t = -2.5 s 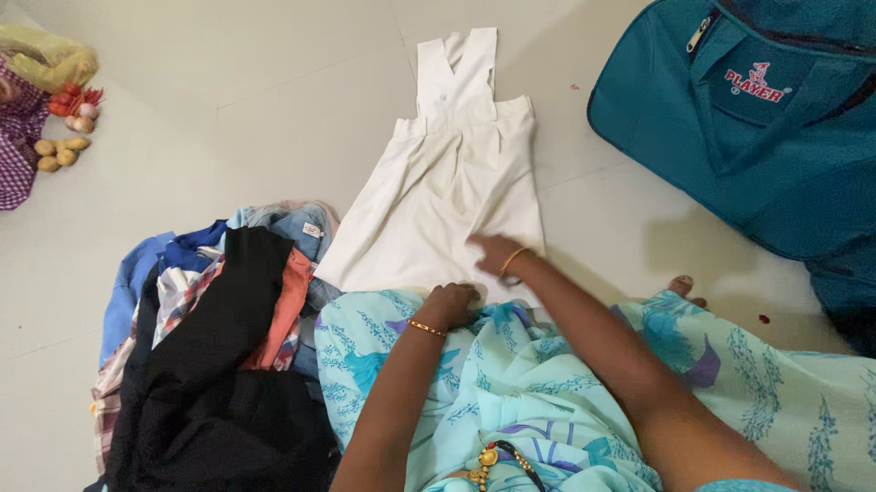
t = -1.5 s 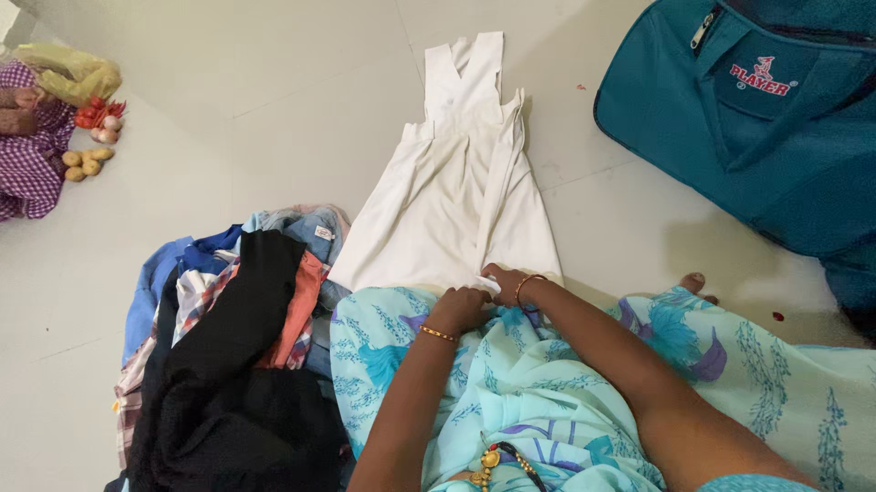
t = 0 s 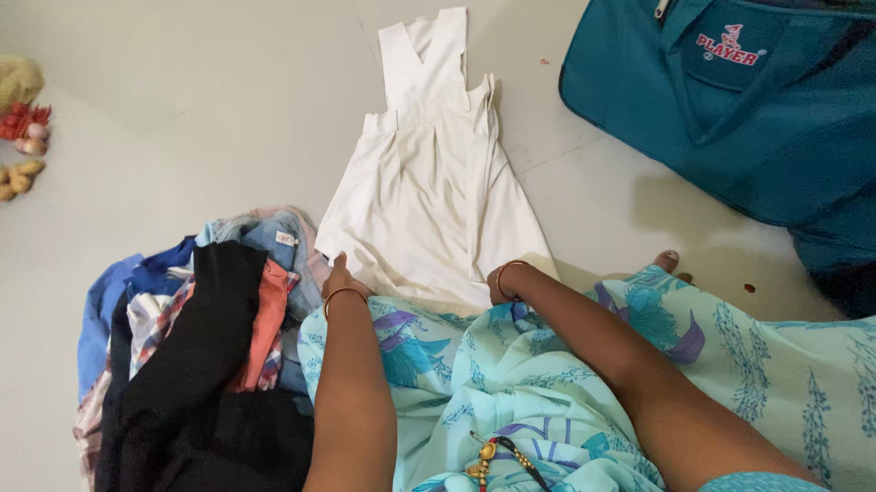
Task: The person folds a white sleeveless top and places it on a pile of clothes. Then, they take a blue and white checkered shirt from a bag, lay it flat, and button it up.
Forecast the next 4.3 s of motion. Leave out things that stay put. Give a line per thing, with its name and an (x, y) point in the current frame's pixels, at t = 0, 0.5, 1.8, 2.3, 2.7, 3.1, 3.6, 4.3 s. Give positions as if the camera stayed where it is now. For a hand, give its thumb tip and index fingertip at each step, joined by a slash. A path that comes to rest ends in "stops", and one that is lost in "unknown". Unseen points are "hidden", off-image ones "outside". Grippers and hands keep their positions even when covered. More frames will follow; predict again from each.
white sleeveless pinafore dress: (430, 184) (433, 183) (447, 179) (462, 173) stops
left hand: (341, 255)/(344, 270) (381, 263)/(341, 271) (465, 282)/(471, 277) (471, 308)/(474, 304) (474, 302)/(471, 292) (430, 269)/(408, 249) (435, 274)/(404, 278) (439, 265)/(433, 269)
right hand: (503, 307)/(510, 301) (504, 305)/(512, 301) (505, 306)/(513, 300) (508, 307)/(515, 301) (496, 307)/(512, 300) (488, 304)/(516, 300) (544, 245)/(573, 254) (552, 251)/(556, 251)

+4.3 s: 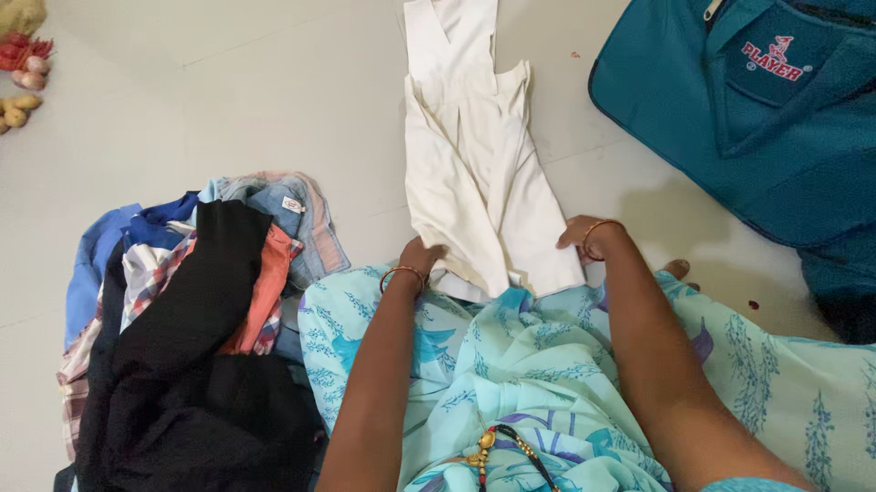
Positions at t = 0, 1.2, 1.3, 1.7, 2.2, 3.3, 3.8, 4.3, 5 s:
white sleeveless pinafore dress: (475, 161) (484, 176) (484, 175) (482, 184) (482, 199) (486, 203) (489, 199) (495, 208) (496, 218)
left hand: (445, 247)/(438, 251) (464, 256)/(450, 252) (463, 256)/(449, 252) (464, 259)/(444, 250) (463, 259)/(434, 236) (466, 267)/(455, 243) (477, 287)/(469, 245) (474, 290)/(461, 255) (461, 241)/(459, 235)
right hand: (559, 245)/(563, 246) (507, 253)/(495, 220) (506, 256)/(493, 223) (503, 266)/(497, 238) (499, 299)/(499, 271) (505, 236)/(503, 224) (492, 249)/(495, 216) (516, 240)/(527, 205) (528, 273)/(520, 232)

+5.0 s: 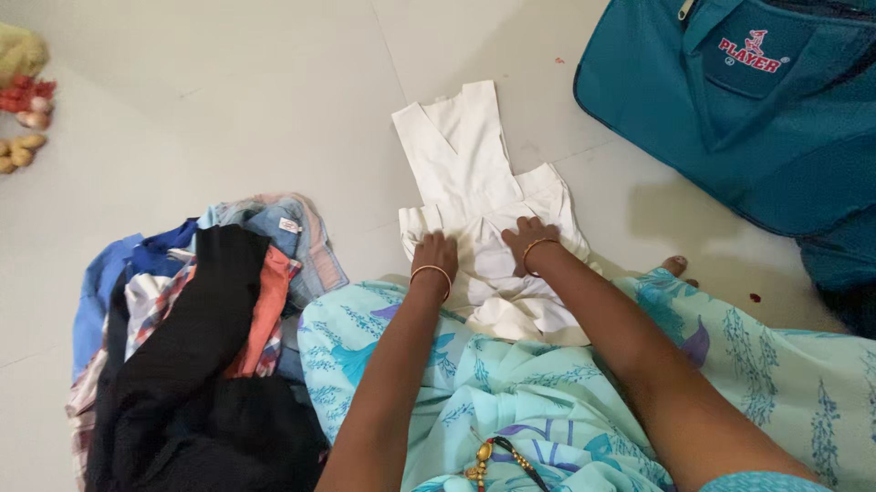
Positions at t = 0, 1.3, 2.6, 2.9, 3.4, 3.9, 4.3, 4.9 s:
left hand: (451, 251)/(449, 245) (459, 292)/(434, 251) (457, 291)/(436, 257) stops
right hand: (518, 278)/(508, 238) (522, 291)/(521, 283) (494, 259)/(502, 222) stops

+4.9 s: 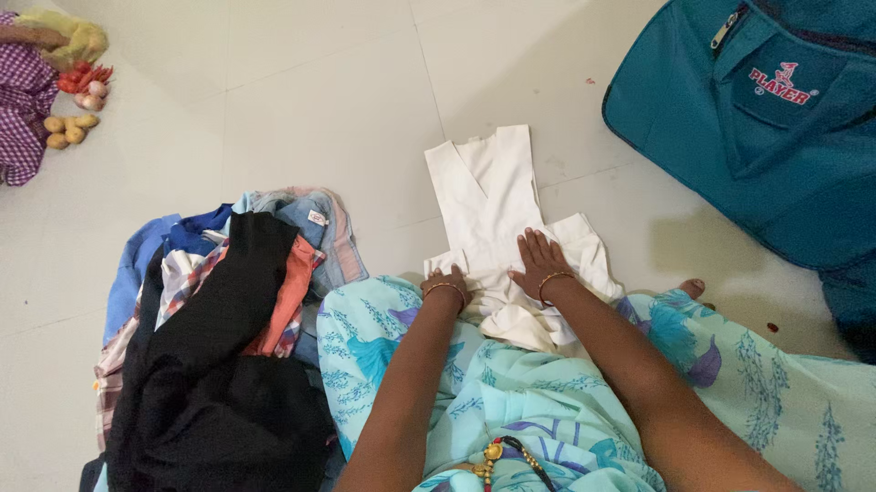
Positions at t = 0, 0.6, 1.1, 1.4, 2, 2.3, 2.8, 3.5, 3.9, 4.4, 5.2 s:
left hand: (471, 292)/(452, 265) (472, 293)/(453, 265) (473, 292)/(452, 266) (469, 292)/(453, 266) (484, 284)/(464, 255) (498, 297)/(498, 273) (497, 298)/(499, 277) (496, 294)/(489, 266) (497, 294)/(493, 268) (494, 299)/(493, 276) (492, 305)/(493, 294)
right hand: (510, 271)/(521, 236) (511, 272)/(521, 237) (510, 273)/(521, 237) (510, 275)/(522, 239) (509, 277)/(523, 240) (509, 281)/(526, 242) (509, 284)/(526, 244) (507, 284)/(524, 243) (486, 266)/(487, 235) (502, 263)/(512, 229) unknown

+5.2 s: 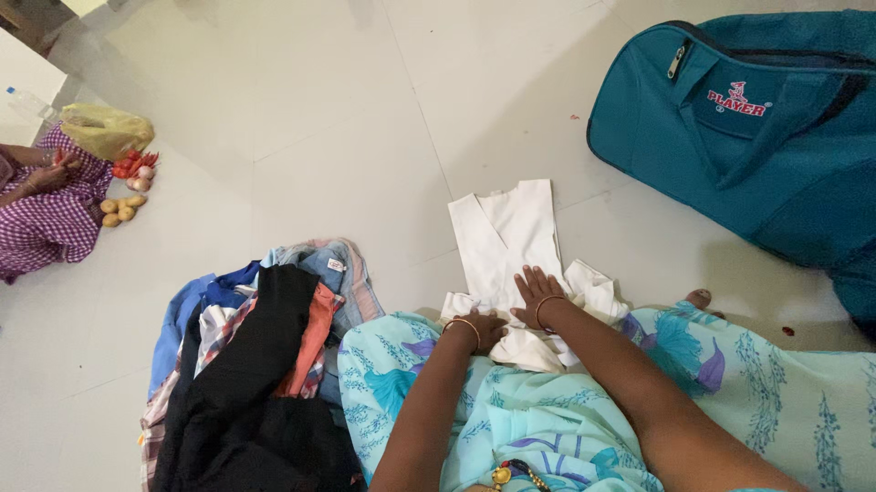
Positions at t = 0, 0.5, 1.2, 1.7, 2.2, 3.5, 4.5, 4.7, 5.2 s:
left hand: (505, 333)/(506, 322) (505, 333)/(501, 327) (505, 326)/(490, 294) (508, 329)/(490, 301) (507, 329)/(490, 303) (506, 329)/(489, 302) (501, 331)/(490, 311) stops

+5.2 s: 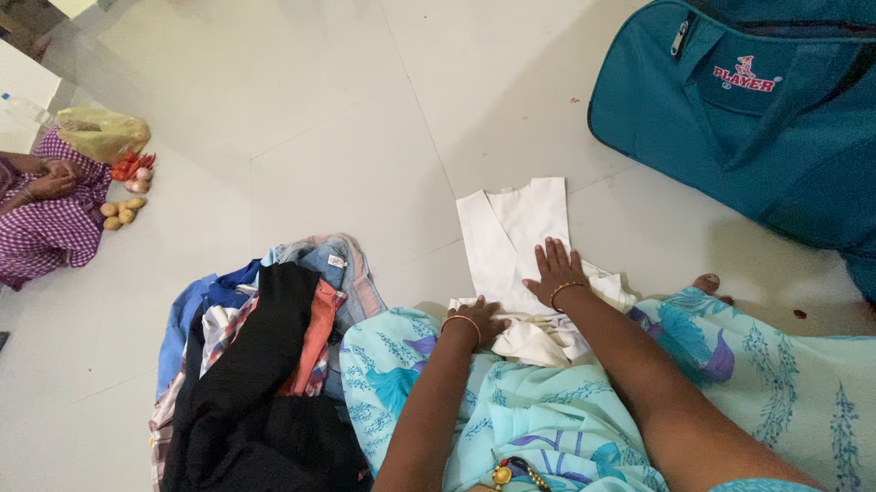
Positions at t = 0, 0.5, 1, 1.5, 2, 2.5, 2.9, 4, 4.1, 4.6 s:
white sleeveless pinafore dress: (526, 276) (526, 276) (524, 275) (518, 284) (515, 293) stops
right hand: (525, 279)/(538, 246) (525, 279)/(539, 246) (521, 265)/(561, 221) (497, 279)/(524, 235) (504, 285)/(512, 261) stops

